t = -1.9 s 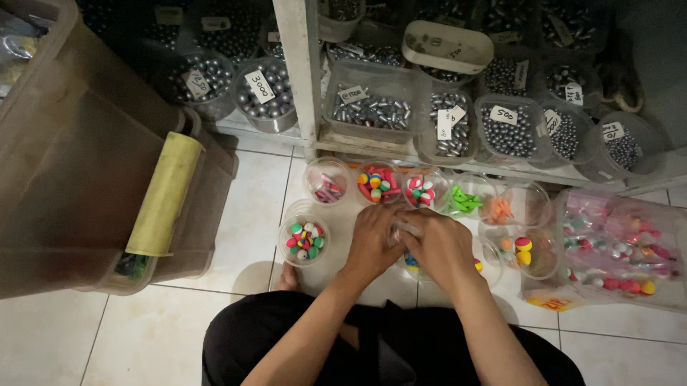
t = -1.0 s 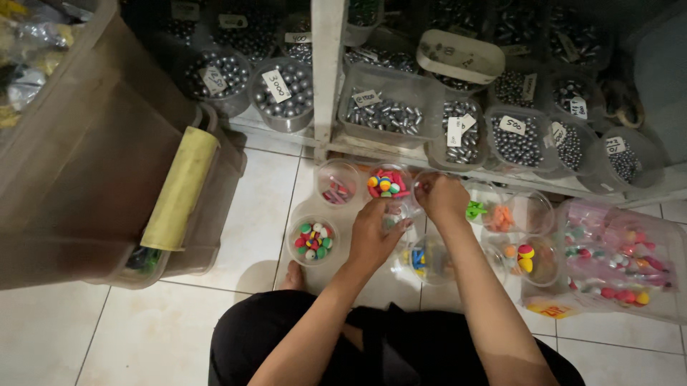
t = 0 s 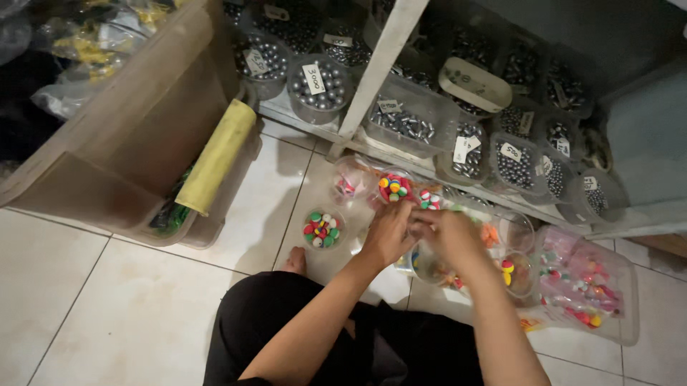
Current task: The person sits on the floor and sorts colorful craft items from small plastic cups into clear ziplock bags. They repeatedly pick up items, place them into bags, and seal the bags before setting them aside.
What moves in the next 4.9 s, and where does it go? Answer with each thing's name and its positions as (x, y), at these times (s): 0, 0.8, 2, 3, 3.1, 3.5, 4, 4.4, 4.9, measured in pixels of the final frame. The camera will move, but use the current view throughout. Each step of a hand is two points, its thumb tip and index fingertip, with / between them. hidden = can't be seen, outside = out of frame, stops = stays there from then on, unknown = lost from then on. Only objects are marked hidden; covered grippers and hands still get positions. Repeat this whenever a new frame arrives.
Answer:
small clear ziplock bag: (414, 222) (411, 211) (412, 212) (406, 218) (405, 220) (405, 221) (433, 257) (453, 293) (470, 302)
left hand: (416, 237)/(416, 209) (422, 221)/(410, 202) (418, 222)/(407, 202) (411, 224)/(405, 203) (408, 224)/(405, 205) (409, 227)/(406, 204) (432, 268)/(425, 245) (443, 281)/(439, 275) (470, 288)/(472, 285)
right hand: (419, 226)/(411, 219) (438, 198)/(440, 202) (450, 202)/(447, 199) (415, 222)/(410, 214) (406, 223)/(402, 216) (411, 223)/(402, 220) (452, 263)/(456, 256) (477, 289)/(481, 272) (486, 296)/(487, 288)

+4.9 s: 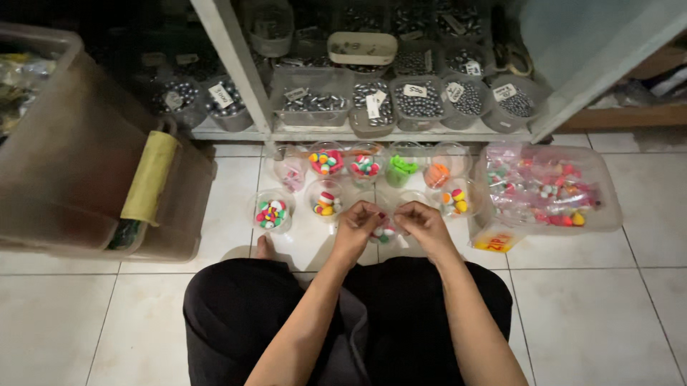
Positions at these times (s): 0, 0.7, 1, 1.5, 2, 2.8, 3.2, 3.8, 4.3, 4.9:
small clear ziplock bag: (384, 228) (395, 231) (396, 231) (396, 228) (394, 225) (395, 227) (399, 224) (403, 218) (563, 179) (518, 169)
left hand: (380, 217)/(381, 213) (392, 220)/(392, 217) (391, 219)/(394, 217) (386, 216)/(393, 215) (386, 209)/(391, 212) (395, 217)/(395, 214) (390, 214)/(392, 210) (386, 208)/(392, 204) (327, 206)/(333, 195) (333, 197)/(338, 189)
right hand: (395, 218)/(396, 212) (396, 221)/(396, 220) (396, 222)/(396, 219) (401, 215)/(402, 212) (406, 213)/(409, 214) (396, 217)/(399, 215) (405, 214)/(406, 215) (414, 209)/(413, 208) (580, 176)/(578, 163) (523, 158)/(532, 151)

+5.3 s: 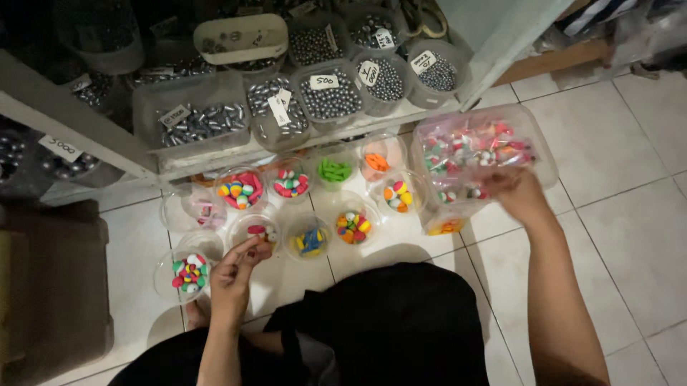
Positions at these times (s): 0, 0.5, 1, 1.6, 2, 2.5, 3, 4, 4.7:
small clear ziplock bag: hidden hidden (464, 223) (540, 192) (431, 255) (314, 284) (298, 310) (305, 296) (244, 265)
left hand: (252, 253)/(259, 238) (315, 271)/(324, 256) (446, 252)/(446, 237) (467, 242)/(461, 212) (408, 254)/(402, 217) (302, 296)/(301, 280) (292, 294)/(286, 301) (320, 331)/(298, 286) (262, 267)/(231, 247)
right hand: (487, 178)/(473, 173) (473, 227)/(472, 225) (491, 230)/(482, 225) (562, 199)/(583, 183) (438, 244)/(433, 237) (337, 258)/(332, 258) (284, 319)/(291, 302) (327, 289)/(318, 282) (312, 199)/(298, 192)

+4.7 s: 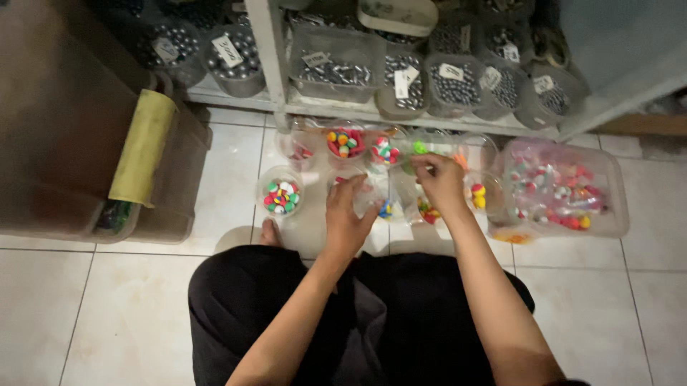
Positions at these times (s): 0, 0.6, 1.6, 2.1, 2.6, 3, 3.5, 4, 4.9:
small clear ziplock bag: (367, 196) (351, 165) (356, 191) (347, 165) (347, 163) (353, 179) (361, 194) (354, 175) (345, 163)
left hand: (380, 203)/(364, 177) (362, 174)/(347, 149) (359, 203)/(356, 170) (358, 179)/(341, 156) (357, 176)/(340, 154) (360, 190)/(348, 157) (364, 205)/(363, 172) (359, 187)/(356, 167) (353, 167)/(341, 155)
right hand: (421, 168)/(412, 157) (373, 151)/(382, 144) (353, 193)/(350, 192) (389, 140)/(389, 137) (378, 144)/(378, 144) (359, 179)/(354, 163) (363, 195)/(366, 195) (360, 170)/(356, 163) (382, 140)/(380, 128)

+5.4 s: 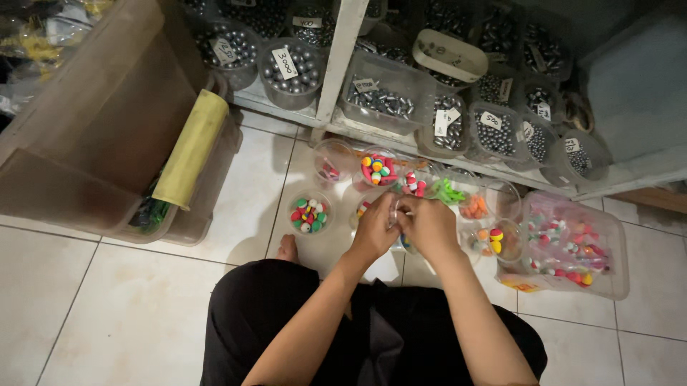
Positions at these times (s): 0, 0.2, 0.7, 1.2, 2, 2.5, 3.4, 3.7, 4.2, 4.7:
small clear ziplock bag: (394, 212) (394, 213) (392, 196) (392, 197) (390, 214) (389, 224) (382, 216) (401, 216) (454, 249) (462, 263)
left hand: (402, 222)/(399, 203) (396, 223)/(394, 207) (398, 203)/(387, 190) (401, 204)/(387, 193) (407, 245)/(414, 231) (401, 224)/(391, 212) (399, 214)/(385, 202) (414, 220)/(403, 206) (447, 251)/(448, 235) (461, 250)/(468, 244)
right hand: (399, 215)/(397, 209) (396, 214)/(392, 212) (418, 191)/(417, 182) (419, 195)/(422, 178) (412, 256)/(402, 241) (423, 262)/(411, 250) (371, 275)/(366, 252) (428, 255)/(431, 239) (465, 243)/(466, 238) (482, 256)/(483, 250)

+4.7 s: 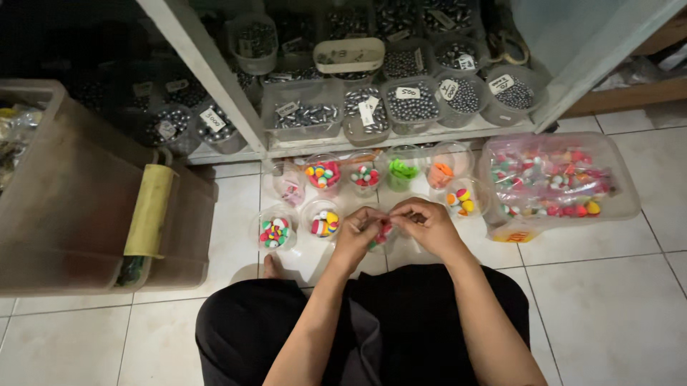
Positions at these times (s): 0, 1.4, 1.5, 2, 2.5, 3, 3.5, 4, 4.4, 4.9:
small clear ziplock bag: (381, 233) (389, 231) (390, 230) (388, 233) (381, 228) (380, 228) (478, 177) (553, 176) (543, 170) hidden
left hand: (381, 221)/(386, 214) (384, 217)/(387, 214) (385, 215)/(386, 212) (385, 220)/(387, 216) (370, 221)/(372, 218) (366, 220)/(372, 215) (372, 211)/(365, 190) (357, 220)/(359, 207) (358, 217)/(361, 205) (395, 224)/(400, 210)
right hand: (393, 220)/(393, 215) (399, 216)/(397, 212) (399, 215)/(398, 212) (395, 221)/(394, 217) (402, 217)/(401, 213) (402, 213)/(402, 210) (495, 162)/(491, 165) (571, 160)/(575, 155) (549, 150)/(555, 142) (544, 235)/(535, 223)

